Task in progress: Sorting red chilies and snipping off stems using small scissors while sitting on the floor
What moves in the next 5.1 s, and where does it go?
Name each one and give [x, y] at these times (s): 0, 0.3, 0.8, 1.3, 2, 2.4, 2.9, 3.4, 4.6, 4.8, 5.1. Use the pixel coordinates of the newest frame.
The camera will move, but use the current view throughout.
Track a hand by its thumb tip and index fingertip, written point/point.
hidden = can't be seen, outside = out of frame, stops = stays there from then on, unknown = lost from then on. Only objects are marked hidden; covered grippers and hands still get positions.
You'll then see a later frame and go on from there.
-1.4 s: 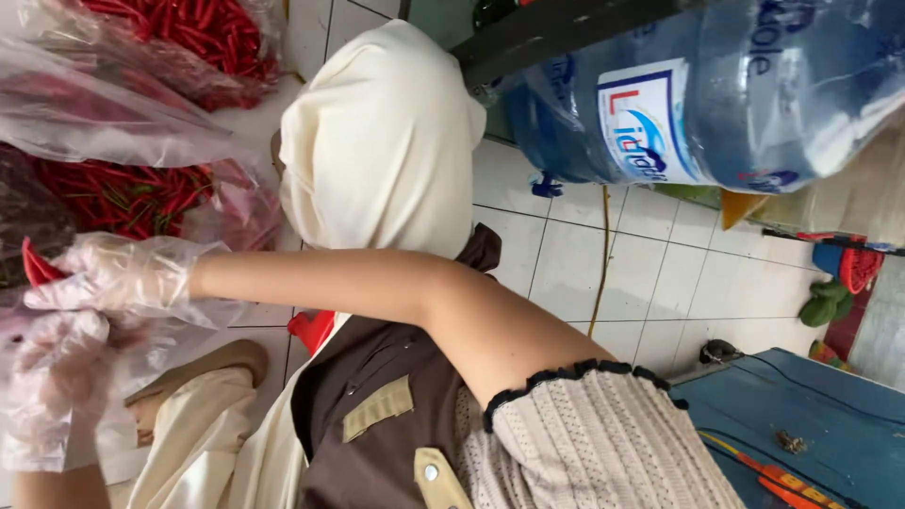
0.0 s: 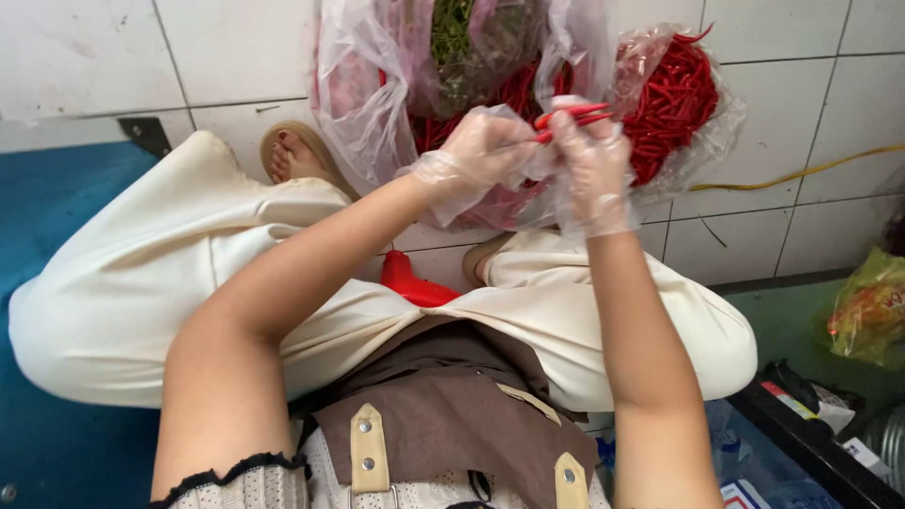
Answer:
handful of red chilies: [568, 120] [557, 158] [567, 133] [573, 141] [582, 153] [536, 150] [534, 164] [532, 176] [504, 186] [534, 170] [566, 146]
left hand: [532, 157]/[536, 164] [541, 156]/[540, 174] [473, 33]/outside [492, 54]/[505, 38] [562, 103]/[564, 115] [484, 173]/[490, 151] [495, 196]/[494, 202] [493, 160]/[504, 166] [497, 195]/[491, 199] [492, 191]/[487, 189] [504, 83]/[479, 24]
right hand: [560, 118]/[565, 103] [542, 140]/[547, 128] [551, 146]/[548, 134] [508, 164]/[509, 173] [569, 163]/[569, 162] [521, 156]/[519, 151] [524, 160]/[523, 169] [525, 157]/[517, 167] [516, 162]/[499, 170] [546, 149]/[531, 172] [580, 127]/[573, 143]

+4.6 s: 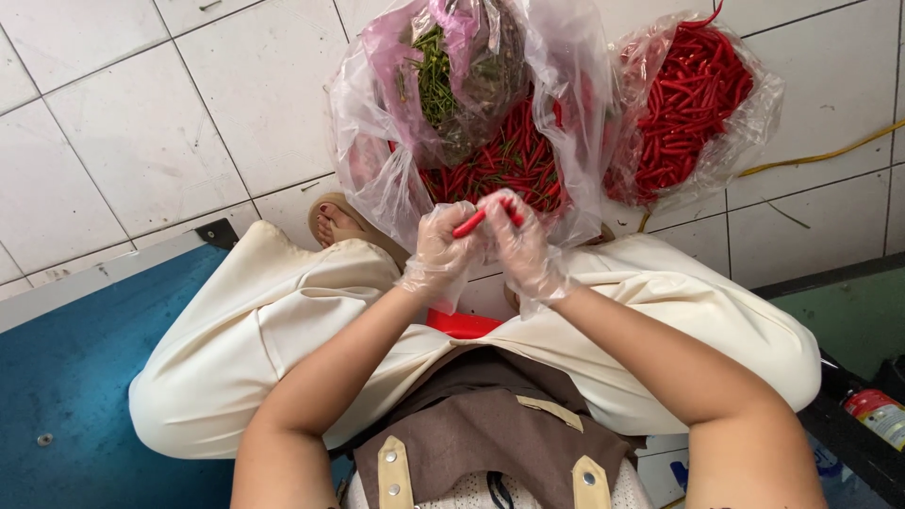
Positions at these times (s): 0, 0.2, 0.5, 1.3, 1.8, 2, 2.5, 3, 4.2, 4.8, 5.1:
small clear bag of red chilies: [690, 107] [690, 107] [690, 107] [690, 107] [690, 107] [690, 107] [677, 117] [676, 125] [665, 133] stops
handful of red chilies: [491, 215] [517, 195] [545, 166] [538, 197] [702, 114] [709, 123] hidden hidden hidden hidden hidden
left hand: [486, 225]/[481, 229] [483, 220]/[478, 219] [471, 120]/[440, 70] [512, 207]/[515, 212] [445, 83]/[438, 55] [535, 94]/[554, 95] [666, 123]/[610, 70] [592, 137]/[606, 126] [605, 137]/[604, 129] [587, 154]/[592, 147] [607, 137]/[605, 128]
right hand: [496, 191]/[483, 201] [521, 176]/[511, 199] [555, 145]/[550, 162] [532, 168]/[530, 190] [700, 87]/[702, 68] [713, 90]/[720, 81] [718, 139]/[773, 111] [830, 136]/[828, 133] [711, 143]/[738, 122] [742, 100]/[729, 94] [786, 76]/[779, 81]

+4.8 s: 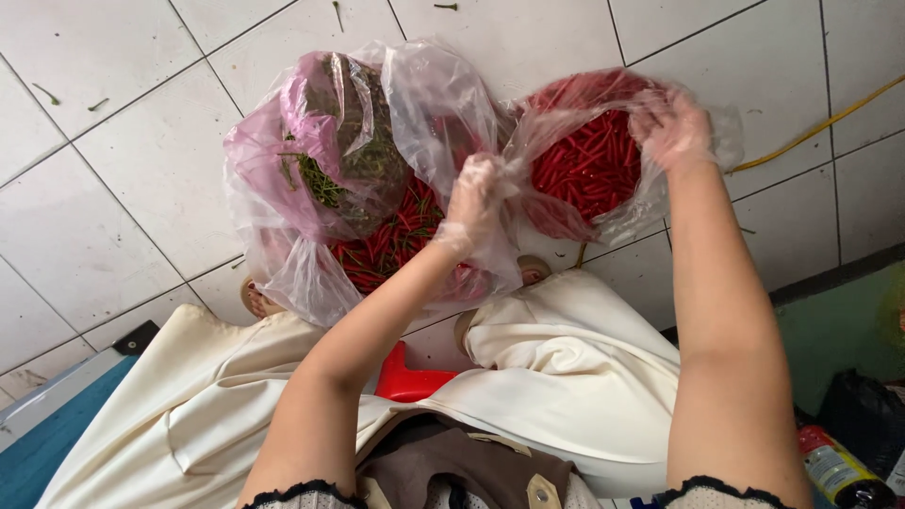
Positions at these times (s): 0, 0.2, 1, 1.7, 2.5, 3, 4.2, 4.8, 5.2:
small clear bag of red chilies: [594, 156] [591, 157] [619, 127] stops
handful of red chilies: hidden hidden hidden hidden [435, 240] [406, 266] [411, 251] [428, 256] [421, 241]
left hand: [504, 189]/[507, 183] [520, 172]/[515, 165] [382, 270]/[383, 264] [419, 258]/[421, 246] [365, 247]/[369, 243] [393, 291]/[399, 292] [398, 257]/[403, 257] [399, 287]/[404, 287] [412, 267]/[411, 244]
right hand: [680, 95]/[666, 88] [719, 69]/[710, 77] [462, 266]/[459, 266] [469, 243]/[481, 235] [414, 247]/[414, 248] [380, 285]/[386, 290] [396, 257]/[400, 232] [416, 228]/[420, 244] [420, 213]/[421, 219]

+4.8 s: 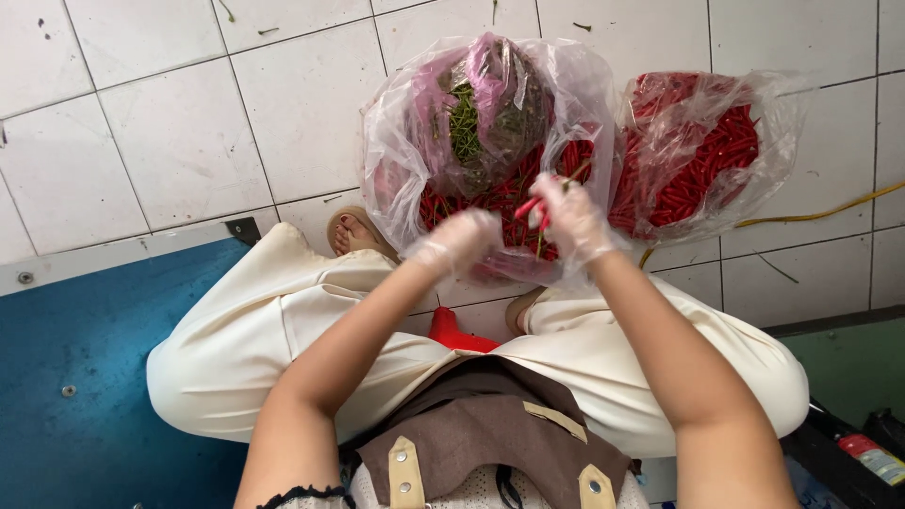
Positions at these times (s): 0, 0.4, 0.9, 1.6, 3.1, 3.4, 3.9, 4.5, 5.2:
handful of red chilies: [534, 211] [534, 195] [510, 201] [517, 213] [515, 236] [509, 239] [505, 230] [717, 172] hidden
left hand: [493, 241]/[495, 243] [519, 217]/[513, 204] [492, 216]/[482, 211] [478, 208]/[483, 164] [491, 250]/[489, 257] [489, 231]/[483, 239] [489, 220]/[487, 229] [474, 148]/[490, 137] [474, 253]/[473, 249]
right hand: [532, 183]/[529, 200] [544, 168]/[538, 176] [524, 178]/[515, 196] [513, 201]/[518, 219] [505, 254]/[522, 246] [511, 253]/[520, 243] [491, 242]/[492, 257] [748, 132]/[734, 149] [506, 207]/[506, 204]

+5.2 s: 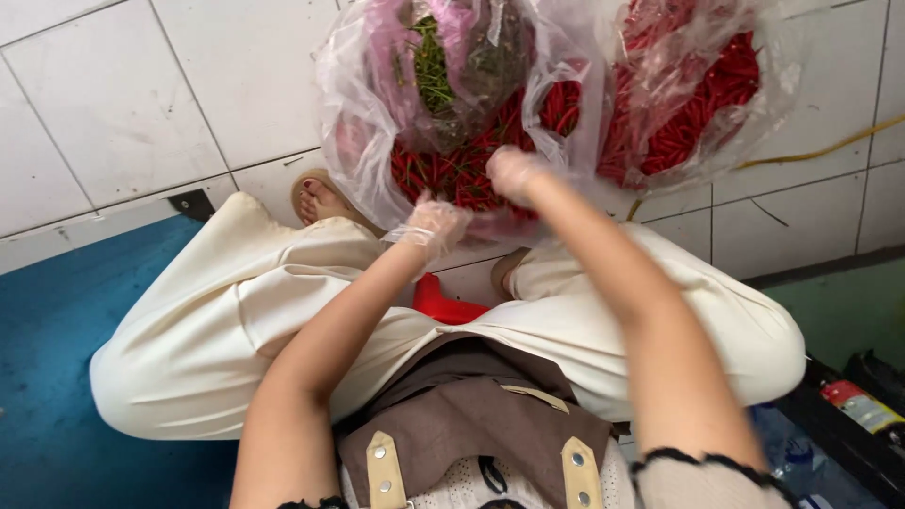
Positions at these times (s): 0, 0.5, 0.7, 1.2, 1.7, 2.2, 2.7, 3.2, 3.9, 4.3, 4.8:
handful of red chilies: hidden [488, 189] [507, 177] [504, 197] [518, 175] [509, 196] [527, 157] [557, 165] [546, 142] [522, 164] [510, 175]
left hand: [463, 229]/[461, 223] [456, 196]/[456, 187] [471, 196]/[479, 199] [483, 170]/[481, 174] [485, 186]/[477, 190] [507, 197]/[509, 186] [467, 146]/[472, 130] [504, 183]/[505, 181] [495, 183]/[490, 180] [490, 164]/[489, 159] [489, 168]/[488, 162]
right hand: [495, 179]/[495, 175] [497, 195]/[503, 201] [524, 190]/[526, 194] [517, 205]/[513, 212] [510, 196]/[505, 182] [499, 197]/[501, 187] [520, 170]/[516, 172] [574, 130]/[555, 139] [534, 146]/[531, 146] [503, 178]/[501, 162] [508, 185]/[498, 162]

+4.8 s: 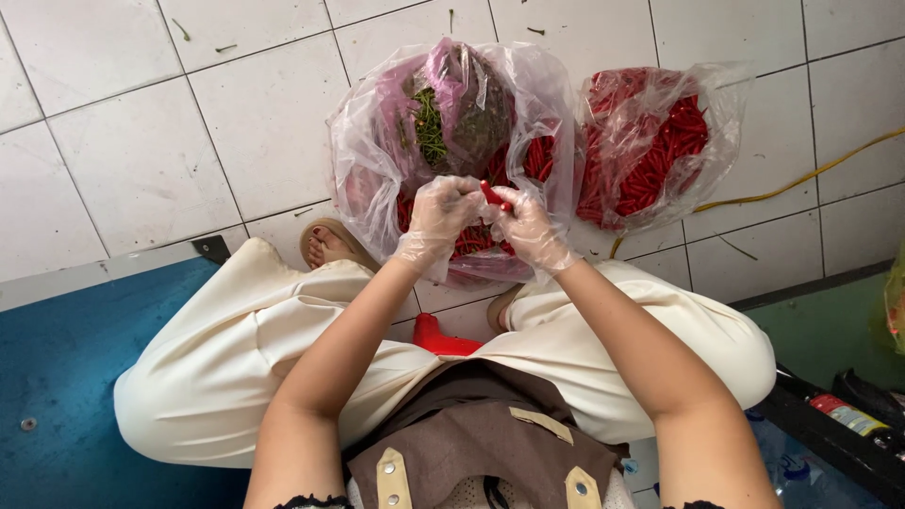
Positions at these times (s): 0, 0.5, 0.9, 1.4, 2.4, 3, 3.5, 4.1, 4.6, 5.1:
handful of red chilies: [495, 198] [607, 144] hidden hidden hidden hidden hidden hidden hidden hidden
handful of red chilies: hidden hidden hidden hidden [536, 169] [524, 190] [527, 198] [537, 192] [515, 215] [518, 226]
left hand: [475, 190]/[474, 185] [409, 140]/[406, 133] [433, 190]/[438, 191] [449, 266]/[464, 264] [499, 183]/[509, 155] [459, 176]/[466, 151] [499, 235]/[492, 239] [508, 230]/[510, 237] [505, 238]/[509, 242] [483, 187]/[484, 152]
right hand: [494, 208]/[484, 188] [607, 165]/[598, 153] [638, 136]/[648, 115] [549, 167]/[569, 136] [536, 186]/[530, 188] [500, 192]/[502, 172] [507, 188]/[508, 192] [535, 161]/[537, 166] [492, 184]/[492, 204] [498, 220]/[498, 218]

